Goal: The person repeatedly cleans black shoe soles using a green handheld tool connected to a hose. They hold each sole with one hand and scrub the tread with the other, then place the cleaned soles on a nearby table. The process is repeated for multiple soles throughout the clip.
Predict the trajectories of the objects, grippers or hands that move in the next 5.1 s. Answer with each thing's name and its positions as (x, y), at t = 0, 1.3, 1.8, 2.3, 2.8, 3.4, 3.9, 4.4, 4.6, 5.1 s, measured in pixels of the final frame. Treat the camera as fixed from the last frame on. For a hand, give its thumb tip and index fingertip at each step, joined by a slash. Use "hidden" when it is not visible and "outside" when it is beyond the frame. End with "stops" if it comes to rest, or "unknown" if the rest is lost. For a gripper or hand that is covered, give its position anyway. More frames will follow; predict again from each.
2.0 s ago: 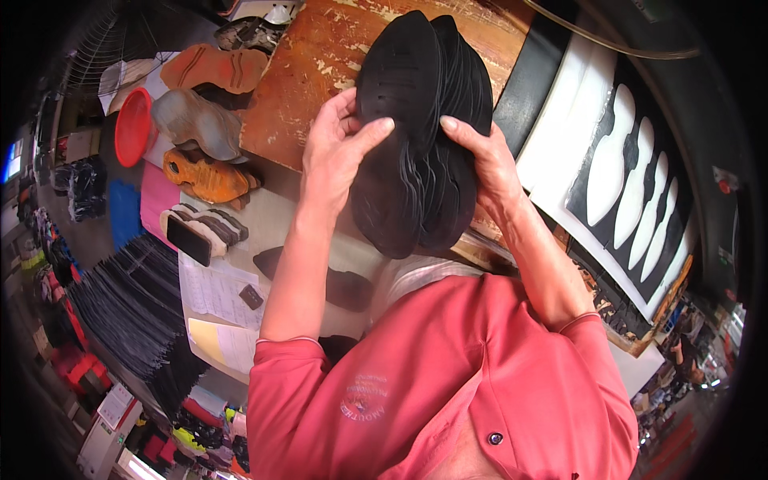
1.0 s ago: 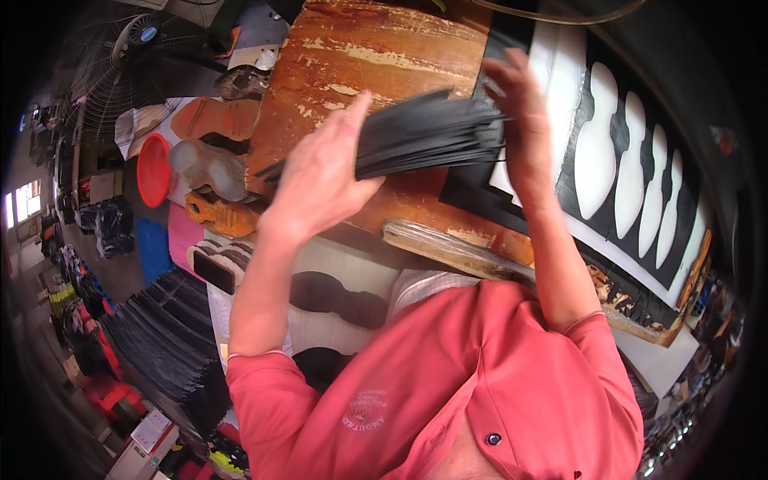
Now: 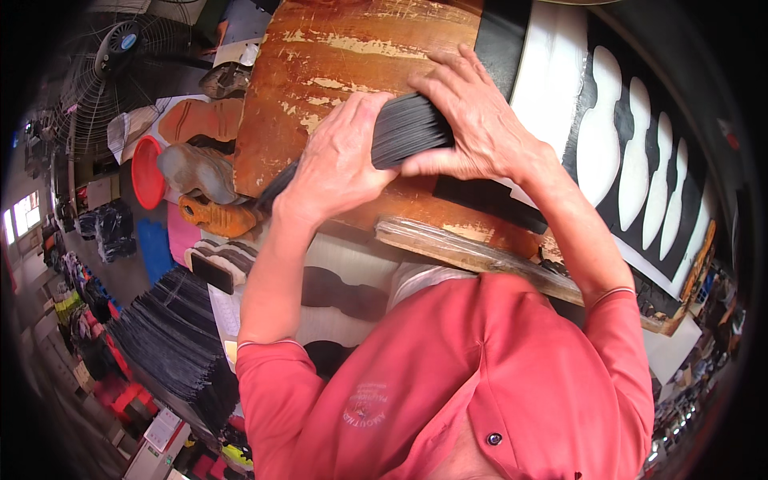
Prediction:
stack of black shoe soles: (384, 136) (475, 157) (447, 174) (434, 163) (443, 155) (440, 156) (415, 158) stops
green air gun with hose: hidden hidden hidden hidden hidden hidden (552, 268) (576, 221) (579, 210) (549, 222)
left hand: (396, 159)/(391, 97) (455, 198)/(451, 139) (418, 173)/(408, 149) (428, 210)/(393, 141) (431, 233)/(401, 150) (424, 231)/(392, 141) (523, 216)/(565, 184) (410, 191)/(366, 135) (395, 179)/(349, 126) (345, 151)/(323, 117)
right hand: (410, 151)/(413, 73) (456, 269)/(475, 203) (428, 280)/(460, 201) (460, 255)/(461, 237) (488, 9)/outside outside (544, 272)/(529, 226) (572, 222)/(578, 211) (576, 216)/(580, 206) (555, 220)/(555, 205)

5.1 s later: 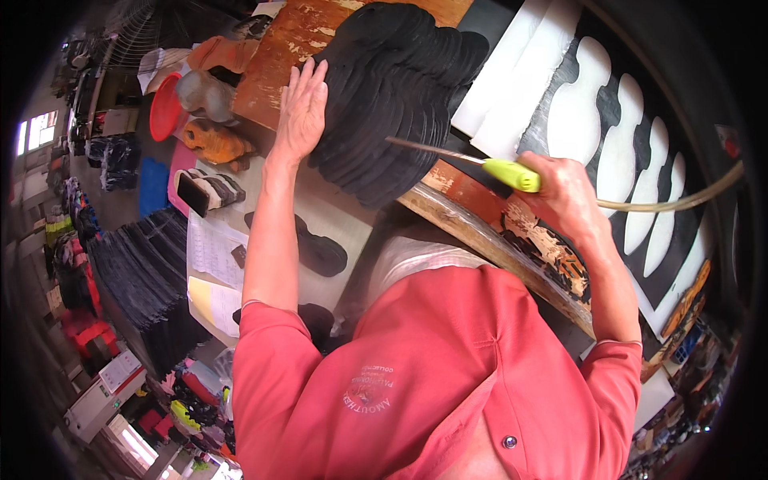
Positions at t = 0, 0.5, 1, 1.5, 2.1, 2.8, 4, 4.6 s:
green air gun with hose: (509, 174) (528, 158) (564, 194) (556, 214) (491, 84) (562, 142) (453, 100) (519, 131)
left hand: (329, 87)/(322, 62) (337, 90)/(319, 59) (378, 115)/(345, 67) (359, 102)/(323, 62) (320, 74)/(317, 48) (324, 76)/(316, 47) (309, 67)/(315, 39) (320, 65)/(317, 42)
right hand: (523, 188)/(524, 171) (530, 166)/(538, 158) (571, 202)/(572, 193) (561, 219)/(564, 208) (491, 94)/(500, 91) (558, 147)/(568, 150) (465, 115)/(466, 102) (510, 136)/(526, 134)

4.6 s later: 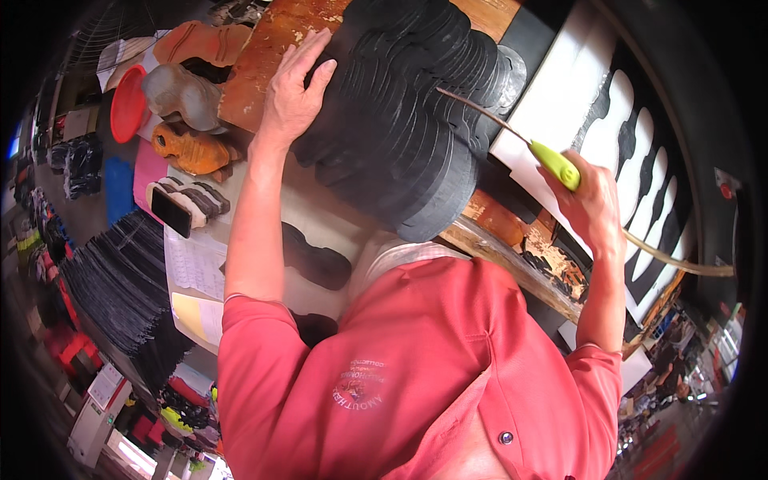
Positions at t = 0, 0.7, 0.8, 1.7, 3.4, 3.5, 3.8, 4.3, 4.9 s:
stack of black shoe soles: (406, 114) (406, 114) (406, 114) (406, 114) (407, 93) (403, 90) (394, 83) (383, 53) (384, 88)
green air gun with hose: (552, 163) (575, 248) (560, 257) (521, 114) hidden hidden hidden hidden hidden
left hand: (334, 63)/(329, 33) (352, 76)/(341, 37) (330, 61)/(339, 36) (340, 73)/(343, 44) (355, 76)/(347, 47) (359, 76)/(348, 47) (357, 77)/(324, 41) (349, 113)/(333, 34) (369, 127)/(364, 35)
right hand: (544, 168)/(557, 166) (572, 257)/(579, 250) (563, 266)/(563, 251) (513, 122)/(529, 122) (410, 96)/(420, 99) (404, 94)/(416, 93) (404, 97)/(402, 75) (417, 122)/(431, 73) (424, 103)/(362, 24)

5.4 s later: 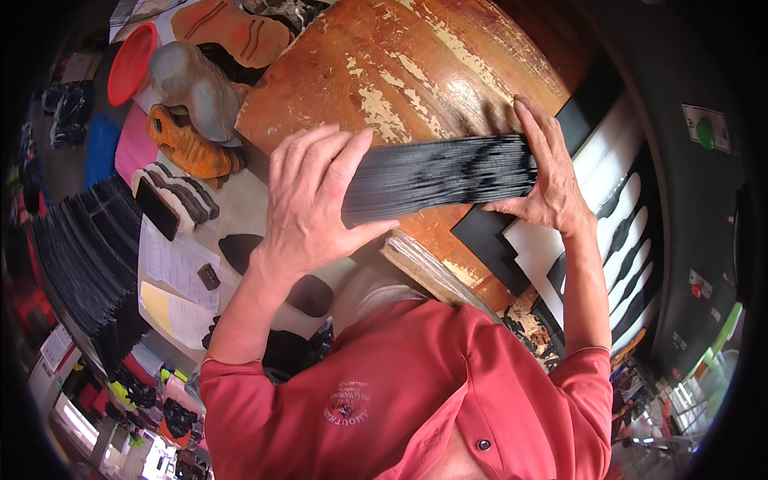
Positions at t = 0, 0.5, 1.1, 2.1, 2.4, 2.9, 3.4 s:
stack of black shoe soles: (414, 178) (402, 178) (423, 148) (283, 377) (268, 376) (278, 365) (258, 341)
left hand: (383, 217)/(371, 130) (404, 215)/(388, 138) (405, 208)/(358, 136) (258, 408)/(235, 375) (233, 386)/(226, 366) (230, 381)/(225, 364) (208, 348)/(209, 336)
right hand: (480, 207)/(510, 99) (469, 201)/(473, 130) (481, 186)/(476, 128) (324, 395)/(306, 360) (301, 398)/(291, 383) (301, 389)/(296, 350) (268, 367)/(277, 333)

